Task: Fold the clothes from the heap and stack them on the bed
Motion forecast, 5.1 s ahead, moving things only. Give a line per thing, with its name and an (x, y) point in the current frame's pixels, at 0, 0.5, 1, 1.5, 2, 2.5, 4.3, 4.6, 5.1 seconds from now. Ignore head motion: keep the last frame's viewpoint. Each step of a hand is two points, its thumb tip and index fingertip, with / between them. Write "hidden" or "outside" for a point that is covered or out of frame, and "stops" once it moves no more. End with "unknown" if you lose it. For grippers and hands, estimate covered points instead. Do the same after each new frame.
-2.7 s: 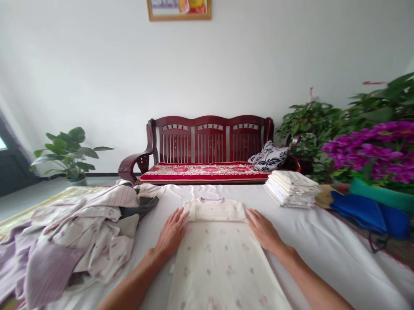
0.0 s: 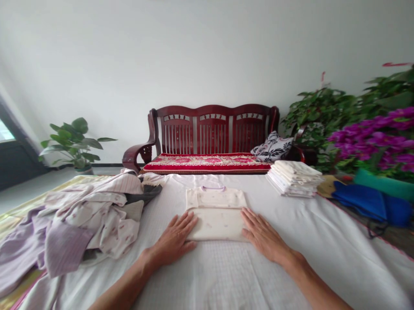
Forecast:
cream patterned shirt with purple collar: (216, 217) (217, 217) (217, 215) (216, 201) (215, 198) (215, 198) (216, 198) (216, 185) (216, 203)
left hand: (194, 243)/(198, 220) (179, 239)/(190, 232) (184, 223)/(186, 222) (186, 194)/(185, 200) (187, 189)/(188, 193) (190, 186)/(189, 189) (193, 189)/(193, 189) (187, 186)/(189, 185) (191, 194)/(200, 192)
right hand: (243, 231)/(238, 214) (266, 241)/(249, 229) (262, 235)/(249, 224) (250, 195)/(246, 199) (244, 189)/(241, 188) (239, 186)/(240, 190) (241, 190)/(239, 187) (247, 185)/(243, 184) (238, 194)/(229, 189)

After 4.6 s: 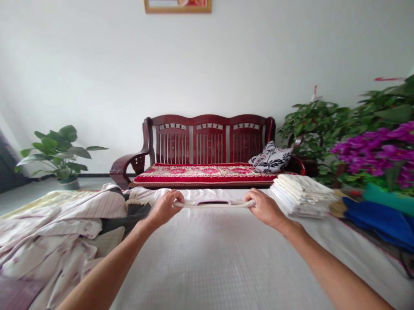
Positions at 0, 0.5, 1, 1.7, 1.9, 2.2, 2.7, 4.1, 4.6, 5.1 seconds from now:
cream patterned shirt with purple collar: (214, 204) (214, 227) (214, 226) (212, 226) (213, 227) (215, 227) (213, 223) (207, 231) (205, 227) (207, 226)
left hand: (179, 206)/(182, 204) (184, 216)/(196, 213) (198, 223)/(194, 209) (180, 220)/(177, 220) (182, 222)/(180, 222) (187, 221)/(186, 215) (172, 222)/(176, 224) (180, 221)/(178, 225) (188, 211)/(179, 207) (200, 206)/(192, 200)
right hand: (251, 205)/(245, 203) (241, 216)/(229, 208) (228, 221)/(228, 209) (244, 221)/(244, 219) (244, 221)/(246, 220) (245, 219)/(242, 207) (253, 221)/(250, 223) (218, 229)/(214, 216) (210, 230)/(209, 217) (210, 230)/(207, 217)

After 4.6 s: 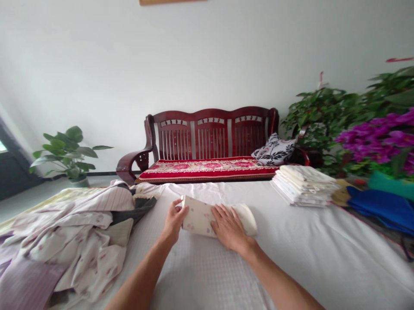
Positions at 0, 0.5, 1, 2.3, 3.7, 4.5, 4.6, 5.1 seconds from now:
cream patterned shirt with purple collar: (208, 218) (210, 217) (235, 216) (240, 218) (222, 229) (218, 208) (214, 208) (213, 213)
left hand: (191, 203)/(182, 201) (202, 198)/(194, 193) (223, 198)/(215, 191) (233, 217)/(230, 203) (203, 205)/(202, 215) (208, 218)/(212, 206) (205, 218)/(211, 206) (208, 220)/(213, 211)
right hand: (213, 221)/(211, 209) (213, 221)/(210, 209) (217, 221)/(211, 209) (244, 212)/(238, 204) (227, 210)/(226, 213) (236, 208)/(238, 194) (235, 211)/(235, 194) (218, 213)/(220, 213)

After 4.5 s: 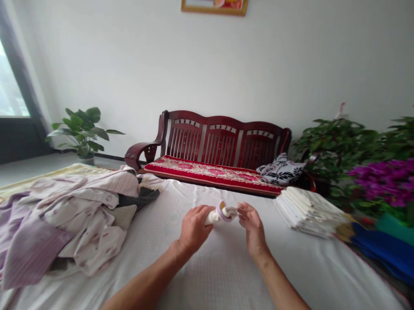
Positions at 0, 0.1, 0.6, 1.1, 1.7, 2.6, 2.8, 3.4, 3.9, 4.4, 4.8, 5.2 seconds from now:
cream patterned shirt with purple collar: (221, 214) (217, 213) (216, 217) (219, 217) (225, 226) (218, 233) (221, 233) (221, 230) (215, 231) (215, 231) (215, 231) (221, 234)
left hand: (209, 221)/(215, 211) (206, 220)/(214, 210) (209, 223)/(215, 215) (210, 224)/(217, 214) (219, 222)/(218, 218) (210, 225)/(215, 216) (216, 239)/(220, 217) (220, 257)/(229, 236) (196, 248)/(215, 226) (191, 242)/(201, 232) (189, 240)/(202, 236) (215, 234)/(218, 222)
right hand: (239, 218)/(242, 204) (237, 220)/(240, 204) (222, 219)/(223, 218) (220, 226)/(226, 199) (229, 217)/(229, 201) (230, 223)/(228, 220) (229, 240)/(234, 244) (229, 250)/(231, 254) (232, 250)/(226, 243) (231, 246)/(225, 241) (235, 247)/(226, 245) (236, 249)/(225, 248)

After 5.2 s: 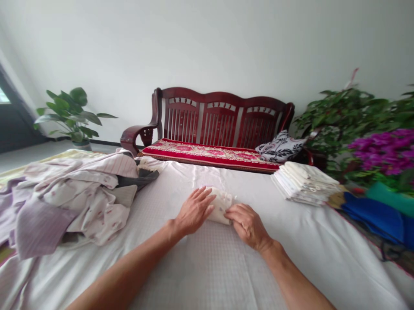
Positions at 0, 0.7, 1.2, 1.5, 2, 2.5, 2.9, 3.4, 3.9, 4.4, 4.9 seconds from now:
cream patterned shirt with purple collar: (220, 207) (218, 208) (218, 204) (218, 201) (216, 205) (217, 208) (274, 184) (301, 170) (304, 169) (300, 166) (296, 163)
left hand: (214, 207)/(217, 197) (213, 206)/(212, 191) (218, 201)/(214, 194) (214, 197)/(212, 189) (211, 195)/(213, 193) (212, 200)/(213, 200) (207, 189)/(204, 184) (205, 203)/(211, 198) (207, 203)/(212, 202) stops
right hand: (234, 219)/(223, 219) (228, 213)/(225, 197) (232, 212)/(226, 200) (241, 214)/(230, 197) (224, 217)/(228, 194) (225, 220)/(222, 202) (282, 188)/(278, 176) (324, 173)/(311, 159) (321, 178)/(312, 165) unknown

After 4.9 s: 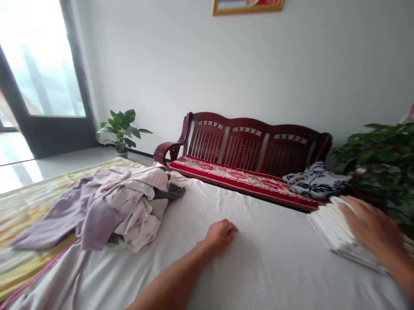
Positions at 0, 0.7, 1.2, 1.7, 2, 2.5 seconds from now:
cream patterned shirt with purple collar: (343, 207) (368, 218) stops
pink striped garment: (153, 177) (153, 177) (153, 173) (154, 167) (222, 210) (226, 226)
left hand: (231, 234)/(238, 232) (184, 196)/(192, 193) unknown
right hand: (336, 205)/(332, 200) (250, 245)/(247, 235) (251, 244)/(246, 234) (251, 244)/(245, 234) (266, 239)/(259, 231) (260, 247)/(260, 233)

